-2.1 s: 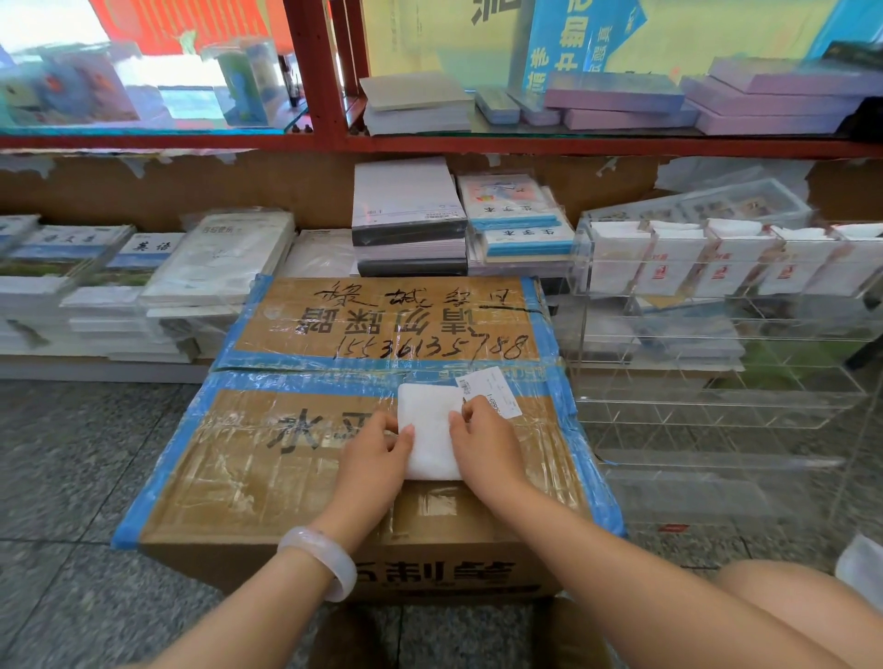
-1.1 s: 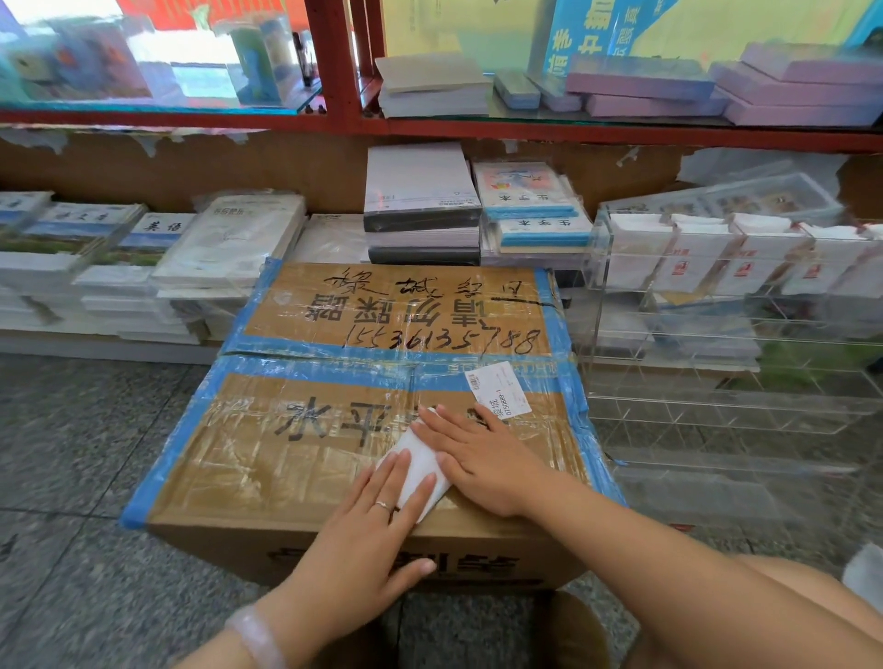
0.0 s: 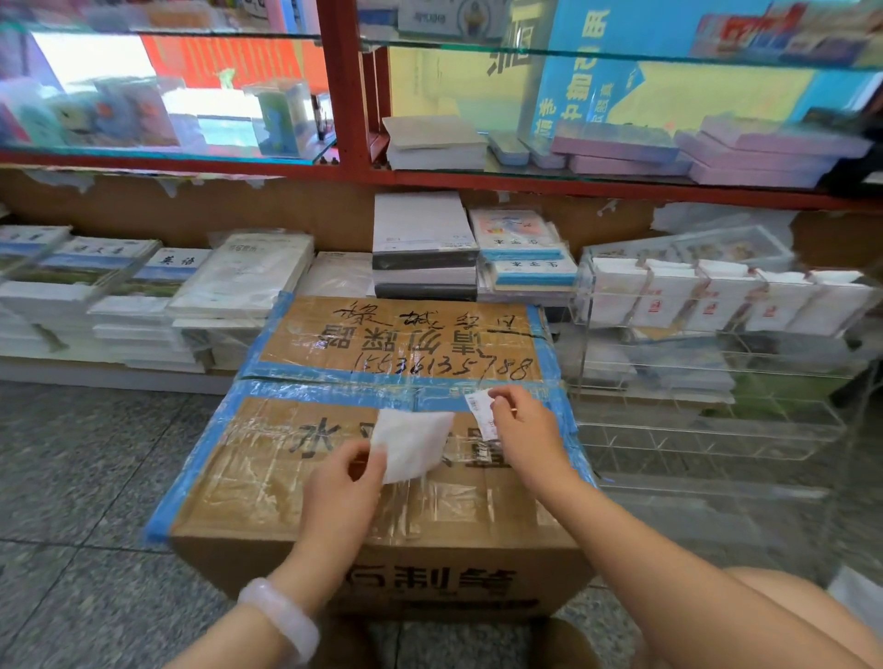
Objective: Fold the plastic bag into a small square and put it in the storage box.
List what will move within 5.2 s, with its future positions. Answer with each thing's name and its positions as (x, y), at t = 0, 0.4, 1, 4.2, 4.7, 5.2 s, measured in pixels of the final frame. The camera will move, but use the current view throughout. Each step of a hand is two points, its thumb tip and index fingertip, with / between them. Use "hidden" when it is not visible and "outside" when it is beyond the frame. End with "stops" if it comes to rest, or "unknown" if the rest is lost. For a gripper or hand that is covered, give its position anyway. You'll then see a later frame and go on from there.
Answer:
white plastic bag with red print: (410, 443) (479, 363) (607, 353) hidden (609, 351) (609, 351)
white plastic bag with red print: hidden hidden hidden (612, 407) (446, 367) (415, 355)
left hand: (377, 445)/(392, 458) (472, 391)/(489, 375) (567, 332)/(575, 336) (609, 387)/(597, 370) (409, 333)/(410, 317) (421, 347)/(413, 333)
right hand: (497, 391)/(479, 389) (466, 388)/(470, 356) (628, 352)/(615, 339) (735, 357)/(714, 337) (497, 377)/(500, 336) (442, 345)/(446, 347)

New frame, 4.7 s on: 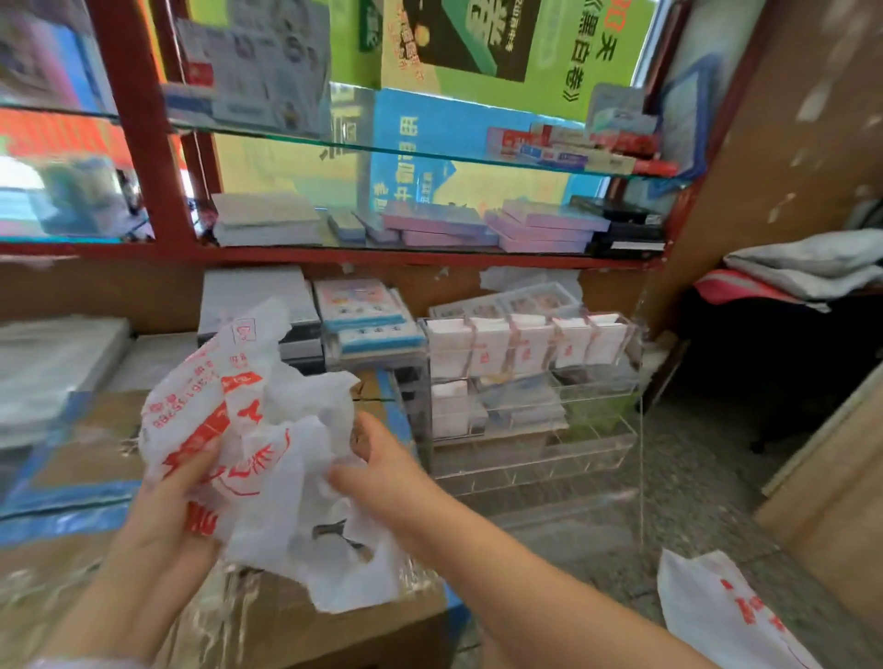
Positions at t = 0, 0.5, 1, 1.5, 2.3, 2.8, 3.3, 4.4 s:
white plastic bag with red print: (269, 455) (230, 449) (283, 421) (265, 428) (267, 455) (306, 436) (286, 517) (279, 520)
left hand: (214, 428)/(220, 409) (227, 443)/(223, 427) (136, 501)/(139, 513) (154, 529)/(166, 530) (71, 523)/(72, 535) (130, 528)/(134, 526) (93, 585)/(85, 563) (183, 439)/(185, 442)
right hand: (322, 457)/(324, 412) (253, 436)/(267, 433) (418, 404)/(409, 389) (352, 432)/(351, 414) (376, 416)/(373, 419) (459, 383)/(440, 393) (437, 462)/(433, 453) (348, 445)/(341, 449)

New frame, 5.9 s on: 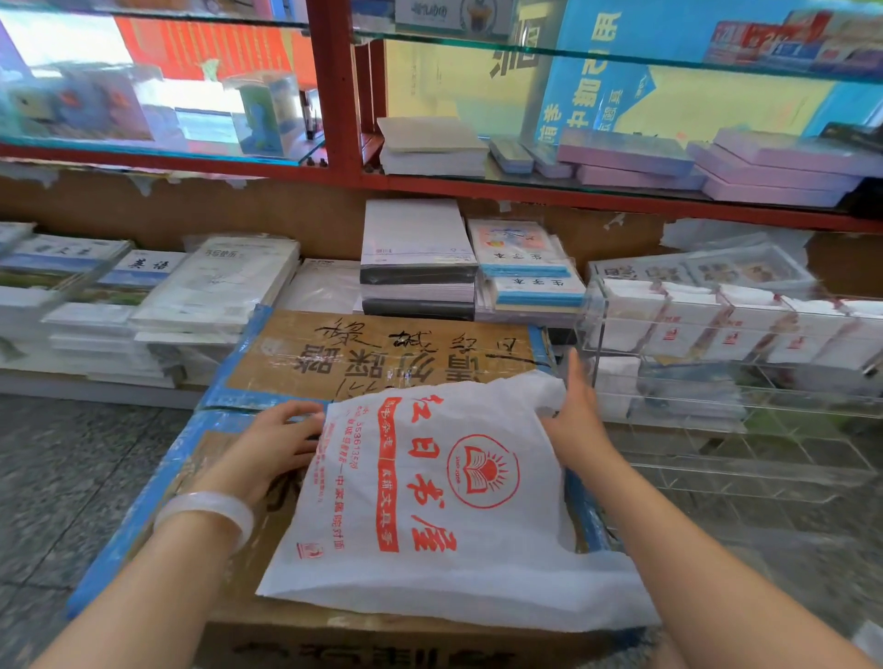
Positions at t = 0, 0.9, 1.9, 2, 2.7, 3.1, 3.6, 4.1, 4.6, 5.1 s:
white plastic bag with red print: (435, 497) (434, 496) (436, 490) (432, 484) (440, 488) (440, 487) (430, 496) (411, 531) (415, 521) (394, 538)
left hand: (328, 417)/(327, 411) (319, 436)/(335, 419) (309, 427)/(321, 418) (315, 425)/(327, 421) (322, 432)/(329, 406) (372, 461)/(352, 413) (346, 522)/(321, 448) (349, 442)/(335, 389) (356, 440)/(314, 395) (261, 488)/(293, 447)
right hand: (508, 404)/(556, 358) (523, 400)/(552, 377) (584, 387)/(612, 343) (553, 372)/(558, 327) (360, 641)/(293, 614) (384, 500)/(372, 460) (567, 545)/(545, 468) (438, 439)/(435, 390) (475, 421)/(482, 389) (481, 542)/(459, 469)

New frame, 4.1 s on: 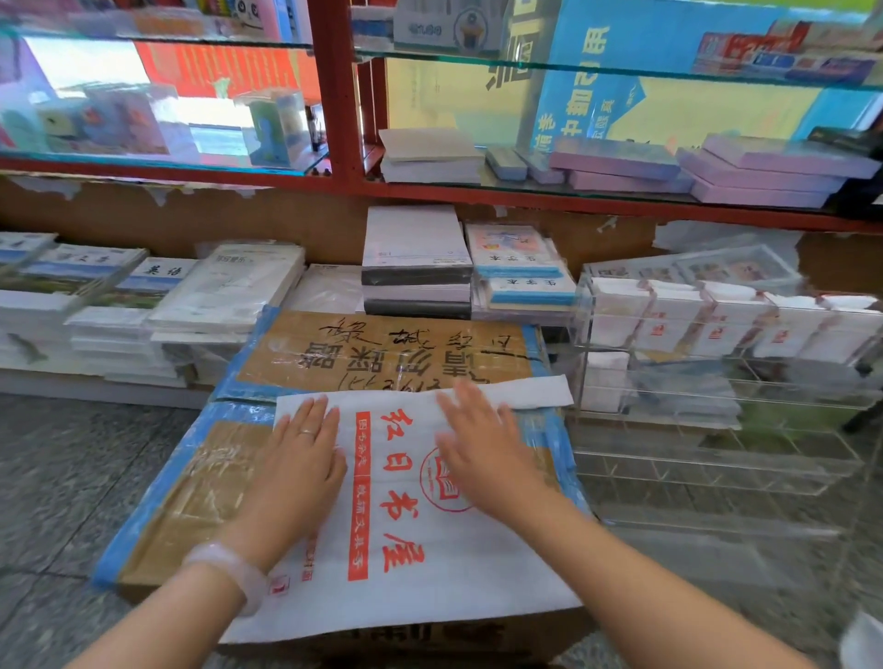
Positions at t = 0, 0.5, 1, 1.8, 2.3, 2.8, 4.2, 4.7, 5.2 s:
white plastic bag with red print: (407, 510) (412, 504) (391, 517) (408, 504) (416, 498) (427, 490) (444, 513) (442, 513) (429, 470)
left hand: (349, 427)/(337, 379) (356, 428)/(317, 387) (268, 471)/(298, 433) (274, 481)/(269, 512) (283, 457)/(274, 488) (274, 467)/(265, 473) (372, 499)/(349, 438) (333, 613)/(345, 520) (305, 472)/(315, 468)
right hand: (431, 423)/(429, 380) (469, 412)/(476, 382) (469, 515)/(450, 451) (491, 449)/(471, 431) (517, 460)/(511, 450) (348, 508)/(345, 453) (506, 519)/(513, 453) (533, 559)/(515, 526) (527, 465)/(526, 461)

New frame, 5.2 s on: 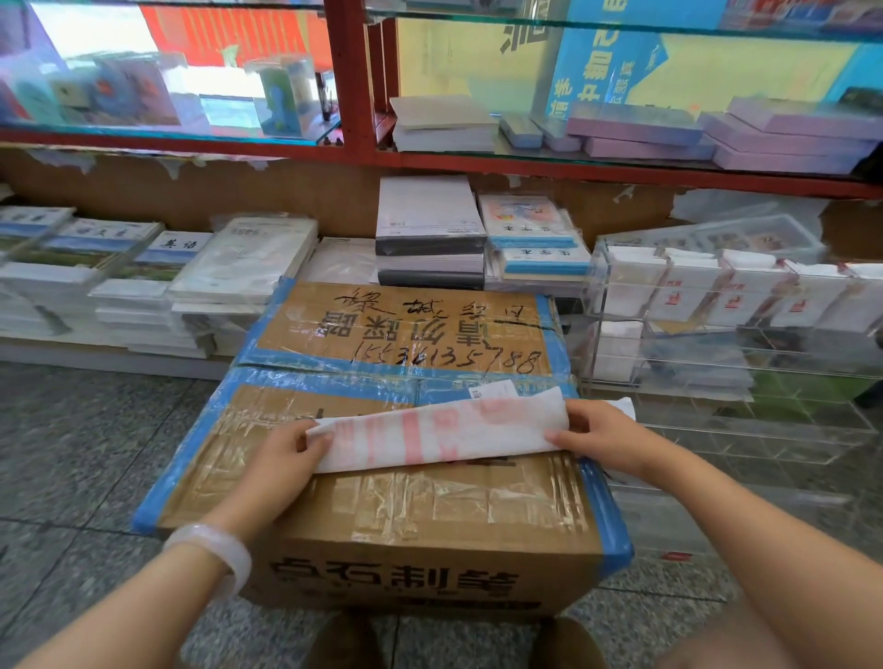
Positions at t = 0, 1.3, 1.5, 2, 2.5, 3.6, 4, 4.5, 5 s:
white plastic bag with red print: (444, 432) (454, 448) (468, 454) (465, 521) (482, 467) (464, 483) (484, 487) (443, 469) (447, 454)
left hand: (326, 432)/(335, 428) (365, 427)/(353, 393) (376, 436)/(379, 401) (386, 561)/(444, 522) (435, 484)/(431, 499) (448, 523)/(428, 483) (415, 519)/(421, 457) (440, 505)/(445, 501) (428, 488)/(445, 445)
right hand: (540, 428)/(539, 424) (517, 438)/(521, 400) (507, 458)/(511, 410) (467, 530)/(445, 470) (476, 488)/(456, 499) (490, 469)/(465, 420) (577, 405)/(577, 378) (461, 524)/(441, 453) (474, 501)/(449, 469)

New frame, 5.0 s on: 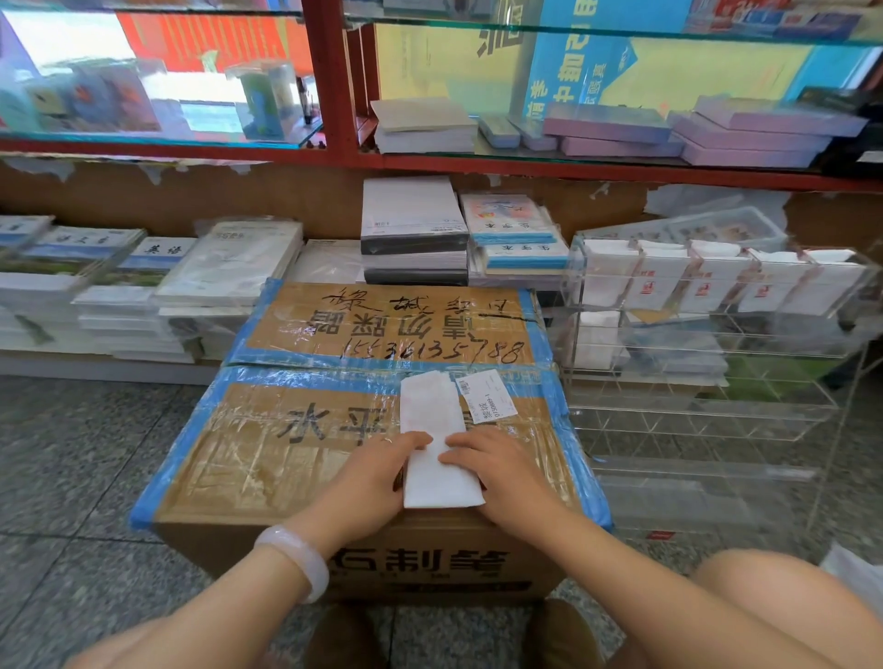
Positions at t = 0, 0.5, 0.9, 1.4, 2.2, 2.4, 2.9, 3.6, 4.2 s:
white plastic bag with red print: (436, 441) (432, 424) (428, 441) (426, 475) (428, 467) (437, 487) (485, 520) (645, 306) (598, 324)
left hand: (419, 473)/(434, 433) (407, 430)/(408, 442) (394, 427)/(392, 444) (410, 434)/(407, 433) (438, 550)/(445, 482) (422, 526)/(428, 550) (468, 504)/(479, 504) (584, 383)/(599, 394) (553, 392)/(570, 406)
right hand: (463, 485)/(438, 456) (457, 432)/(450, 430) (442, 452)/(439, 445) (415, 452)/(398, 408) (427, 440)/(419, 400) (446, 465)/(422, 420) (474, 498)/(456, 447) (662, 307)/(649, 295) (614, 328)/(601, 332)

